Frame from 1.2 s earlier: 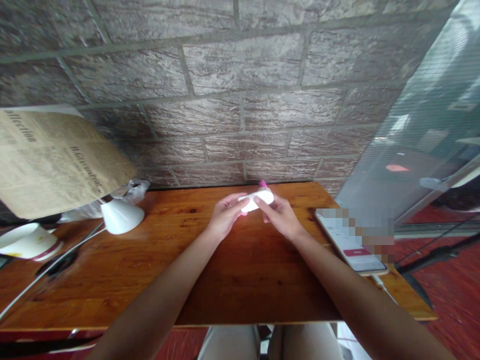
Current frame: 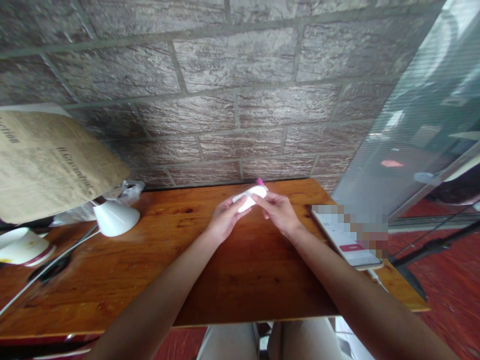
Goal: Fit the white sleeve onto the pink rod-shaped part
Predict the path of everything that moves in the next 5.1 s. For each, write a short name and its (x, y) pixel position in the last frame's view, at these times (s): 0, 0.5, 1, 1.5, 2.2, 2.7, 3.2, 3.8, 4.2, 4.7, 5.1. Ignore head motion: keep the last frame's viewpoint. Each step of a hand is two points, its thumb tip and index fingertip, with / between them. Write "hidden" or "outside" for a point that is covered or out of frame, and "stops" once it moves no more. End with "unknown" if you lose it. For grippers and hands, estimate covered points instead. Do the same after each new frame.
white rounded sleeve: (251, 198) (251, 196) (249, 199) (250, 199) (259, 190) stops
pink rod-shaped part with a flange: hidden hidden hidden hidden (235, 210) (245, 213) (246, 208) stops
left hand: (247, 197)/(249, 194) (252, 204)/(249, 195) (254, 207)/(252, 199) (257, 211)/(255, 199) (243, 217)/(242, 210) (257, 219)/(253, 206) (259, 214)/(254, 207) (258, 210)/(253, 209) stops
right hand: (252, 196)/(252, 202) (255, 194)/(253, 192) (252, 197)/(251, 195) (253, 196)/(253, 193) (262, 188)/(262, 191) (259, 191)/(259, 190) (258, 191)/(258, 195) (257, 192)/(257, 195) (257, 192)/(257, 195) stops

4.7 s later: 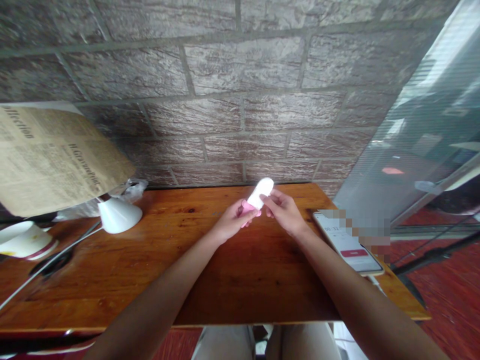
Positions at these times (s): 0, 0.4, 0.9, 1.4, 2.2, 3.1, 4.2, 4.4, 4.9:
white rounded sleeve: (261, 193) (262, 196) (263, 197) (262, 197) (265, 196) (268, 195) (253, 186) (247, 185) (247, 191)
left hand: (260, 212)/(255, 213) (260, 211)/(255, 211) (257, 209)/(258, 215) (255, 208)/(256, 217) (256, 209)/(260, 213) (256, 209)/(261, 212) (252, 205)/(255, 203) (251, 207)/(251, 200) (250, 203)/(254, 200)
right hand: (260, 196)/(260, 199) (259, 198)/(258, 200) (258, 200)/(263, 208) (256, 203)/(258, 209) (261, 197)/(262, 204) (261, 196)/(265, 205) (258, 200)/(257, 196) (263, 194)/(259, 194) (261, 196)/(257, 198)

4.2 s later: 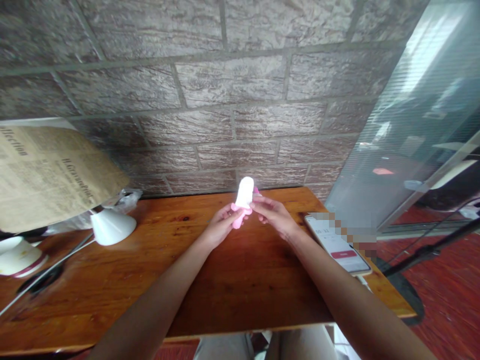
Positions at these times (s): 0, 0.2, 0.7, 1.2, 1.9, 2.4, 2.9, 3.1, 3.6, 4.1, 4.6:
white rounded sleeve: (245, 193) (239, 192) (239, 197) (244, 200) (244, 200) (243, 200) (249, 204) (254, 206) (258, 209) stops
pink rod-shaped part with a flange: (239, 214) (239, 215) (242, 221) (242, 225) (242, 225) (240, 226) (244, 229) (246, 234) (248, 236) stops
left hand: (244, 212)/(247, 209) (244, 213)/(244, 207) (242, 209)/(246, 207) (243, 210)/(250, 210) (244, 209)/(251, 212) (243, 210)/(249, 213) (247, 214)/(253, 215) (250, 217)/(258, 219) (253, 219)/(260, 222) stops
right hand: (250, 206)/(249, 202) (254, 200)/(251, 200) (252, 203)/(249, 205) (253, 207)/(248, 206) (251, 211)/(246, 207) (250, 215)/(244, 208) (255, 208)/(251, 201) (257, 218)/(248, 195) stops

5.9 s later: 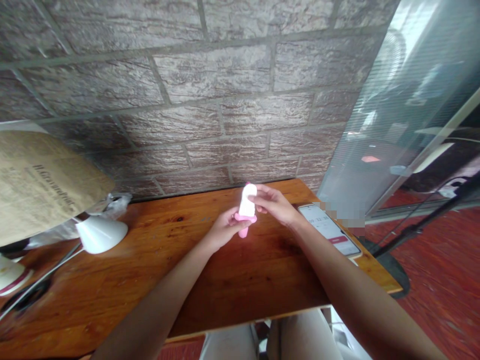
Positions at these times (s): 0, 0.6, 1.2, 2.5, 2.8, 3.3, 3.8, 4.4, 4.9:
white rounded sleeve: (248, 200) (248, 201) (244, 199) (234, 194) (237, 195) (238, 197) (239, 197) (242, 199) (244, 198)
left hand: (253, 222)/(253, 214) (251, 220)/(252, 214) (249, 216)/(249, 210) (240, 206)/(239, 201) (242, 209)/(242, 202) (243, 209)/(244, 203) (243, 209)/(243, 204) (246, 211)/(246, 206) (248, 213)/(249, 208)
right hand: (250, 199)/(246, 189) (249, 201)/(247, 194) (247, 204)/(243, 199) (243, 206)/(241, 200) (245, 202)/(241, 200) (245, 202)/(242, 199) (245, 203)/(242, 199) (245, 200)/(243, 200) (247, 198)/(244, 198)

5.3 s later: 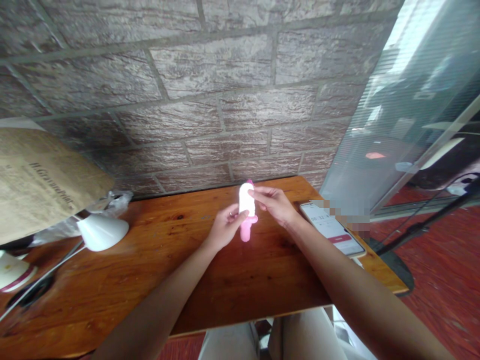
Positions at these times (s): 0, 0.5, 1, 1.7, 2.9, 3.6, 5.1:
white rounded sleeve: (247, 200) (251, 203) (248, 200) (254, 206) (262, 209) (261, 209) (239, 201)
pink rod-shaped part with a flange: (246, 226) (247, 230) (246, 227) (249, 235) (253, 236) (252, 235) (242, 226)
left hand: (251, 212)/(251, 209) (254, 215)/(252, 217) (246, 208)/(250, 208) (251, 214)/(257, 214) (258, 219)/(260, 225) (258, 218)/(260, 223) (236, 200)/(236, 196)
right hand: (249, 193)/(245, 193) (254, 189)/(250, 189) (250, 192)/(247, 193) (258, 188)/(245, 191) (275, 171)/(261, 198) (275, 171)/(261, 194) (241, 202)/(237, 197)

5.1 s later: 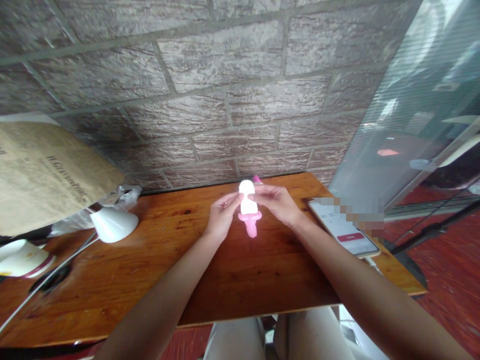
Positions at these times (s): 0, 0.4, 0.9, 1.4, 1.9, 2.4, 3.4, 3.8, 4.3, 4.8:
white rounded sleeve: (247, 197) (246, 198) (244, 198) (247, 196) (247, 197) (245, 197) (243, 201) (244, 204) (244, 204) (245, 215)
pink rod-shaped part with a flange: (251, 222) (249, 223) (249, 223) (250, 222) (250, 222) (249, 221) (248, 228) (246, 232) (244, 232) (234, 241)
left hand: (245, 196)/(244, 193) (243, 195)/(243, 192) (241, 193)/(241, 192) (247, 205)/(249, 207) (246, 204)/(248, 206) (245, 201)/(246, 204) (241, 197)/(238, 184) (242, 197)/(239, 185) (242, 196)/(243, 190) (249, 202)/(250, 198)
right hand: (249, 198)/(245, 193) (249, 197)/(244, 197) (249, 197)/(247, 206) (251, 197)/(253, 207) (250, 198)/(253, 208) (249, 201)/(247, 204) (248, 199)/(244, 184) (248, 199)/(242, 185) (250, 197)/(243, 181) (256, 207)/(244, 196)

